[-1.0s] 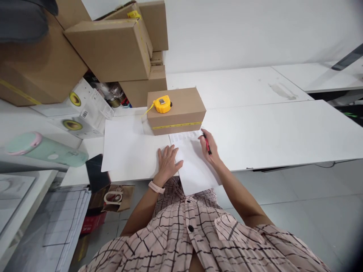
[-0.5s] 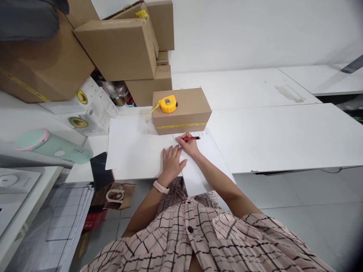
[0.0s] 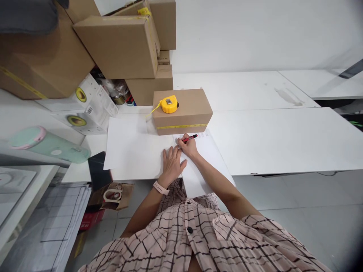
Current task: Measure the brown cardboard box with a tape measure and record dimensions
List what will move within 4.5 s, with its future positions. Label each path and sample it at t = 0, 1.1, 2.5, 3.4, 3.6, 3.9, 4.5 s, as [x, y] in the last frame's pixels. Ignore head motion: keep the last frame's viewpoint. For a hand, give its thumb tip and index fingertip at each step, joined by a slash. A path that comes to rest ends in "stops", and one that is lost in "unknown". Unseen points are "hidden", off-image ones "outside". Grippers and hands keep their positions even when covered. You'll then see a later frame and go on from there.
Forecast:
brown cardboard box: [184, 112] [184, 112] [184, 112] [184, 112] [183, 111] [195, 107] [206, 105]
red and black pen: [189, 138] [189, 139] [190, 138] [210, 151] [211, 152] [217, 155] [234, 157]
white paper record sheets: [200, 168] [200, 168] [200, 168] [200, 168] [200, 168] [200, 168] [214, 166]
left hand: [185, 160]/[181, 149] [185, 159]/[182, 149] [185, 159]/[182, 149] [174, 145]/[163, 133] [165, 122]/[156, 114] [178, 119]/[171, 109] [195, 167]/[191, 156]
right hand: [178, 139]/[183, 143] [178, 140]/[183, 143] [180, 139]/[184, 142] [206, 141]/[203, 139] [209, 145]/[206, 142] [215, 148]/[212, 145] [228, 150]/[224, 144]

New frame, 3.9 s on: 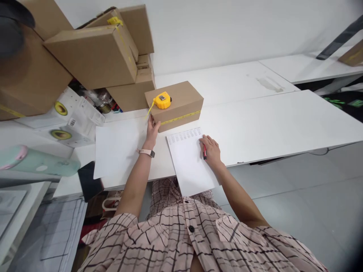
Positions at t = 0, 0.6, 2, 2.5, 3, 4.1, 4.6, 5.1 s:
brown cardboard box: [175, 107] [184, 103] [184, 103] [181, 105] [191, 112] [188, 112] stops
yellow tape measure: [163, 100] [163, 100] [163, 100] [163, 100] [163, 100] [176, 111] [137, 110] [149, 108]
red and black pen: [204, 150] [221, 147] [198, 151] stops
white paper record sheets: [191, 161] [200, 161] [204, 166] stops
left hand: [161, 120]/[154, 112] [183, 165]/[179, 154] [171, 117]/[167, 109] unknown
right hand: [201, 144]/[199, 141] [213, 144]/[210, 139] [203, 145]/[195, 136] [212, 92]/[206, 95] [217, 112]/[214, 112] [204, 98]/[203, 111] [212, 95]/[215, 101] [209, 97]/[214, 105]

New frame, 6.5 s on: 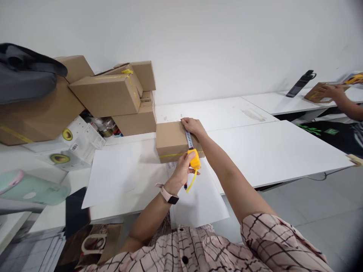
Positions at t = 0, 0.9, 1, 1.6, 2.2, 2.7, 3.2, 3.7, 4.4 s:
brown cardboard box: [178, 141] [182, 136] [181, 132] [179, 125] [180, 125] [178, 125] [178, 124] [177, 124] [181, 128]
yellow tape measure: [194, 159] [152, 139] [153, 134] [180, 160] [181, 161] [181, 161] [180, 160] [182, 161] [173, 168]
left hand: [196, 153]/[196, 155] [154, 133]/[153, 133] [157, 130]/[154, 129] [183, 159]/[183, 154] [183, 160]/[184, 157] [182, 159]/[184, 158] [181, 157]/[184, 157] [185, 159]/[186, 155] [172, 168]/[176, 159]
right hand: [181, 120]/[182, 127] [196, 117]/[199, 117] [195, 113]/[197, 115] [195, 107]/[192, 113] [187, 106]/[191, 111] [186, 106]/[186, 110] [183, 107]/[180, 110] [180, 109]/[178, 111] [181, 113]/[180, 115]

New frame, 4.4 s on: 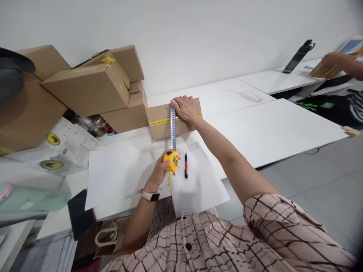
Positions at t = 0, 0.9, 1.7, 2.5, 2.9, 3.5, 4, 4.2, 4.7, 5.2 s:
yellow tape measure: [171, 162] [178, 194] [138, 171] stops
red and black pen: [185, 165] [185, 165] [189, 154] [183, 154] stops
left hand: [170, 162]/[173, 152] [182, 205]/[173, 172] [164, 173]/[162, 161] [179, 177]/[177, 166] stops
right hand: [173, 102]/[173, 105] [193, 161]/[200, 145] [184, 156]/[181, 153] [174, 156]/[178, 158] stops

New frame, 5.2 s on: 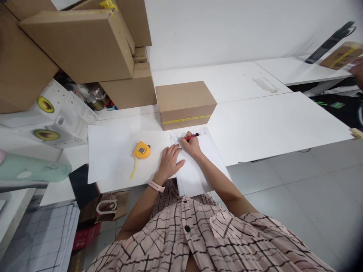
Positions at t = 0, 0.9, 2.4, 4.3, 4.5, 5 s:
yellow tape measure: [142, 150] [144, 151] [131, 99] [188, 136] [190, 120] [186, 122]
red and black pen: [192, 137] [199, 147] stops
left hand: [183, 159]/[182, 150] [155, 151]/[150, 144] [126, 89]/[126, 91] [190, 127]/[193, 130] [191, 109]/[191, 114] [190, 110]/[191, 116]
right hand: [183, 139]/[187, 141] [203, 145]/[196, 140] [224, 79]/[226, 84] unknown

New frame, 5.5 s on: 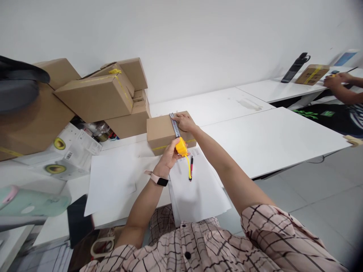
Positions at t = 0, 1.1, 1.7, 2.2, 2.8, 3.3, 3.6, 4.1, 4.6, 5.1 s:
brown cardboard box: [170, 133] [162, 133] [171, 125] [168, 122] [167, 122] [168, 127] [166, 136] [168, 139] stops
yellow tape measure: [181, 147] [141, 150] [153, 144] [172, 155] [169, 160] [157, 177] [154, 198] [166, 207] [155, 158] [160, 128]
left hand: [181, 137]/[182, 140] [142, 147]/[141, 145] [156, 143]/[154, 135] [173, 152]/[175, 150] [172, 158]/[173, 153] [159, 179]/[161, 166] [157, 202]/[157, 186] [170, 217]/[172, 193] [164, 167]/[156, 145] [164, 136]/[160, 126]
right hand: [178, 122]/[172, 117] [183, 133]/[187, 124] [182, 106]/[179, 109] [180, 108]/[176, 102] [174, 111]/[170, 105] [172, 116]/[174, 109] [175, 129]/[174, 124] [199, 154]/[198, 153] [188, 163]/[192, 163] [194, 166]/[191, 163]

